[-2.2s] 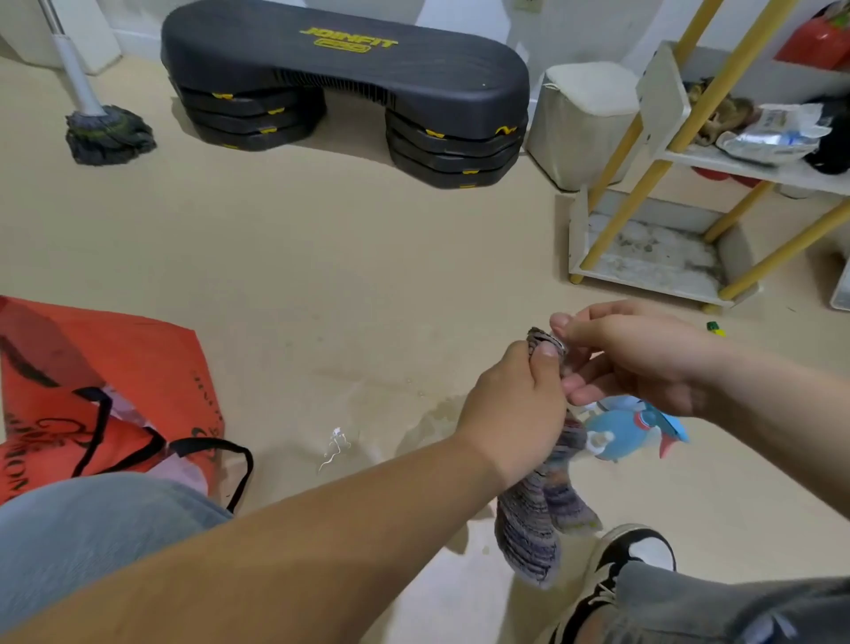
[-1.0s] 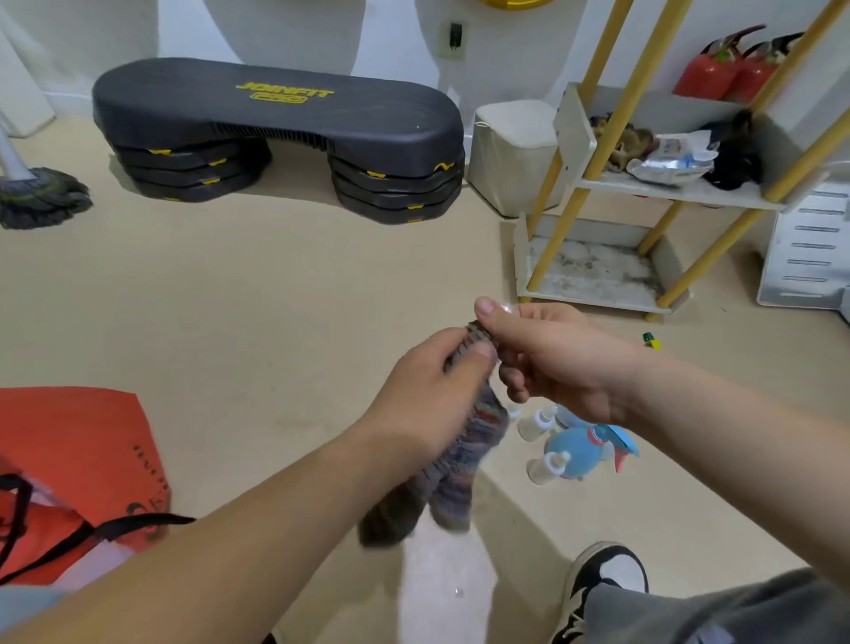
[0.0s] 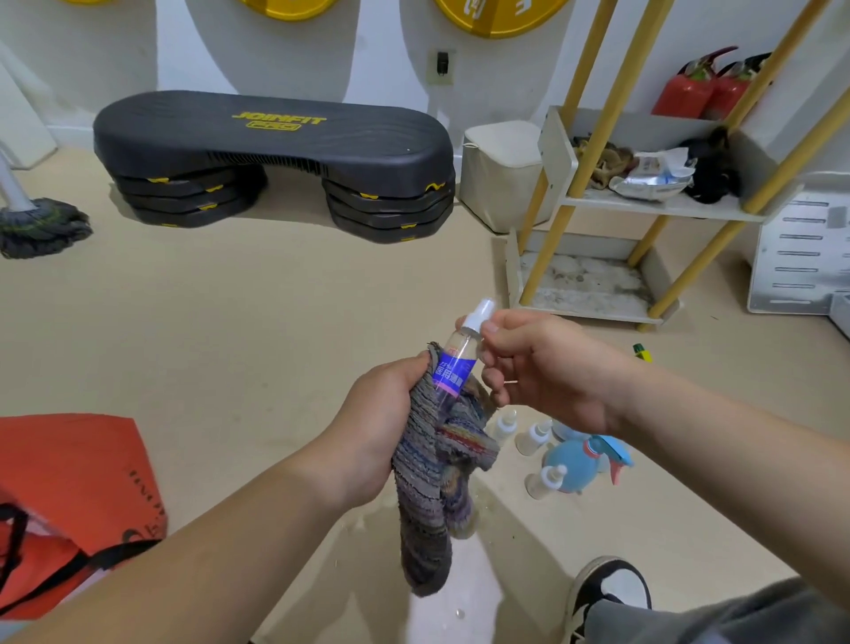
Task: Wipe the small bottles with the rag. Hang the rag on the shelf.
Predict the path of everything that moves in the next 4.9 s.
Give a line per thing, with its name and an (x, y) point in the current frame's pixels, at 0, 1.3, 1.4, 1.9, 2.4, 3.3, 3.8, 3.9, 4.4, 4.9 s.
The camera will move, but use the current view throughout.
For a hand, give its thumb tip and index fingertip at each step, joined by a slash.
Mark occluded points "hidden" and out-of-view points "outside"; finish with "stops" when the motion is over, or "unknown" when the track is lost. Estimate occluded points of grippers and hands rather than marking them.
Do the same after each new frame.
striped gray rag: (436, 465) (461, 446) (465, 463) (470, 476) (475, 482) (537, 368) (516, 377) (504, 375) (492, 330) (563, 254)
small clear bottle with blue label: (460, 356) (543, 438) (542, 461) (535, 515) stops
left hand: (440, 365)/(464, 396) (468, 378)/(460, 411) (478, 400)/(464, 427) (475, 452)/(485, 443) (495, 443)/(494, 437) (482, 298)/(484, 311) (491, 314)/(500, 314) (484, 316)/(483, 311) (491, 279)/(496, 261) (573, 254)/(563, 218)
right hand: (477, 338)/(484, 345) (535, 431)/(549, 440) (536, 456)/(545, 457) (534, 513)/(535, 514) (506, 520)/(509, 551) (562, 273)/(509, 317) (564, 274)/(519, 325) (545, 280)/(519, 327) (525, 249)/(483, 287) (590, 178)/(581, 184)

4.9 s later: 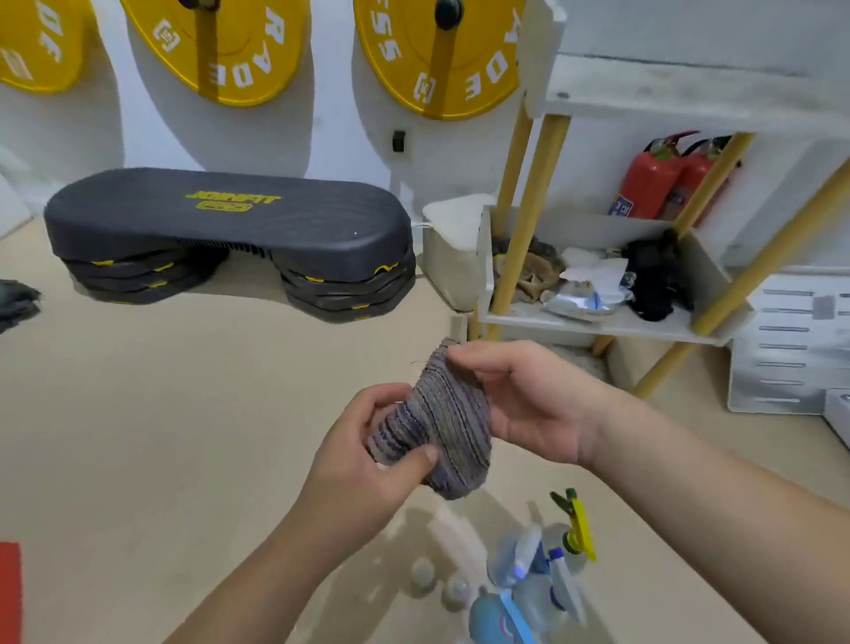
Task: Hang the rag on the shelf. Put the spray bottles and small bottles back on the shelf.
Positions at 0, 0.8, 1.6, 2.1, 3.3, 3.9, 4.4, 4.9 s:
striped gray rag: (442, 422) outside (544, 59) stops
blue spray bottle with pink trigger: (497, 620) (497, 620) (497, 620) hidden (595, 594) outside outside outside
white spray bottle with blue nozzle: (547, 595) (547, 595) (547, 595) (547, 595) (641, 581) hidden outside outside
pale blue spray bottle with white head: (514, 559) (514, 559) (514, 559) (514, 559) (600, 484) outside outside outside
spray bottle with yellow-green head: (576, 528) (576, 528) (576, 528) (579, 507) (699, 466) hidden outside outside
left hand: (430, 449)/(421, 401) outside (497, 418)/(526, 417) (544, 602)/(518, 578) (618, 447)/(586, 428) unknown
right hand: (447, 360)/(435, 368) outside (517, 410)/(518, 421) (571, 519)/(580, 534) (648, 479)/(642, 486) unknown

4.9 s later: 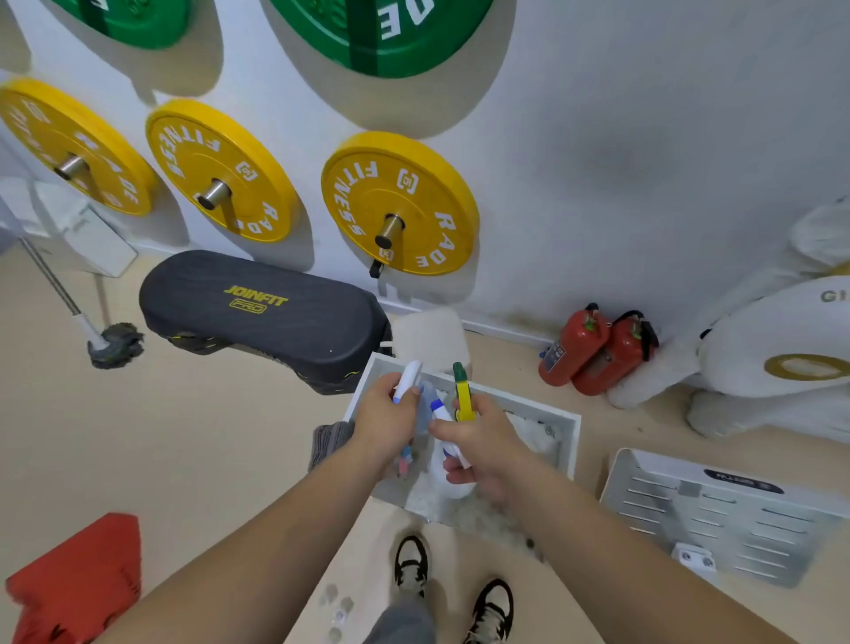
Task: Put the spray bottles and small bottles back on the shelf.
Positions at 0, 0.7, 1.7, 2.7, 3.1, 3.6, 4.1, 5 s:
small clear bottle with blue label: outside outside outside outside outside outside outside (319, 615)
small white bottle: outside outside outside outside outside outside outside (345, 623)
blue spray bottle with pink trigger: (404, 454) (395, 431) (386, 432) stops
white spray bottle with blue nozzle: (449, 458) (417, 433) (420, 435) stops
pale blue spray bottle with white head: (414, 396) (395, 383) (399, 391) stops
spray bottle with yellow-green head: (464, 397) (435, 370) (444, 374) stops
left hand: (414, 381)/(418, 381) (403, 370)/(393, 371) (372, 401)/(377, 416) outside outside outside outside (322, 617)/(320, 611)
right hand: (427, 421)/(443, 404) (396, 398)/(420, 364) (414, 435)/(422, 420) outside outside outside outside/(327, 643) (338, 620)/(338, 612)

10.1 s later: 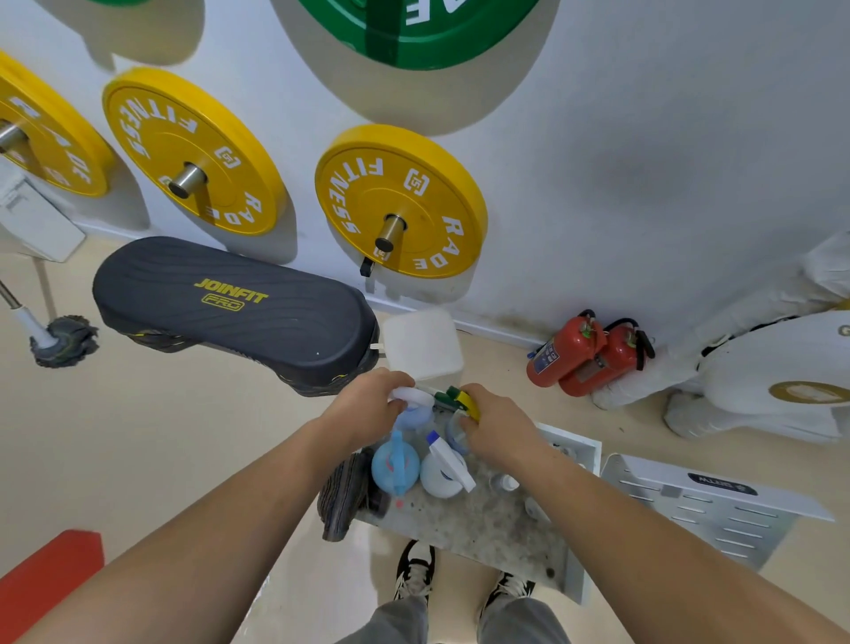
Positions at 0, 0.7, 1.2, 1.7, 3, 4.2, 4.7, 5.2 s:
blue spray bottle with pink trigger: (396, 466) (396, 466) (407, 460) (410, 460) (400, 467) (423, 458) stops
white spray bottle with blue nozzle: (444, 470) (444, 470) (443, 468) (447, 476) (447, 477) (459, 479) stops
left hand: (395, 401)/(410, 397) (375, 417)/(380, 395) (424, 472)/(412, 466) (402, 453)/(420, 444) (385, 444)/(393, 428) (507, 484)/(516, 479) (557, 463)/(561, 446) (555, 424)/(544, 426)
right hand: (464, 422)/(459, 396) (466, 418)/(469, 388) (437, 472)/(439, 452) (456, 479)/(447, 459) (453, 475)/(447, 458) (541, 501)/(546, 516) (593, 479)/(580, 455) (593, 457)/(597, 462)

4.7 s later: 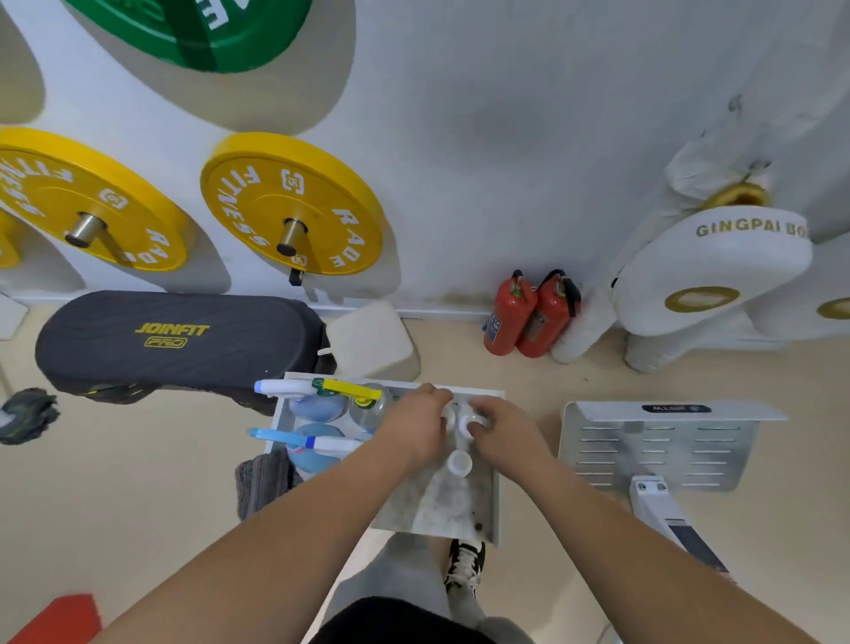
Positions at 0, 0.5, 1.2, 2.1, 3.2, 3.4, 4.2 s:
small white bottle: (449, 414) (447, 414) (433, 411) (419, 412) stops
small white bottle: (469, 422) (478, 427) (465, 410) (439, 406) (436, 414) stops
left hand: (440, 417)/(449, 401) (436, 381)/(431, 385) (435, 392)/(426, 391) (416, 395)/(409, 383) (393, 398)/(409, 391) (385, 403)/(399, 399) (405, 430)/(404, 426)
right hand: (476, 425)/(469, 405) (482, 404)/(486, 409) (464, 395)/(463, 397) (434, 404)/(431, 392) (440, 408)/(432, 411) (435, 409)/(429, 407) (463, 447)/(462, 453)

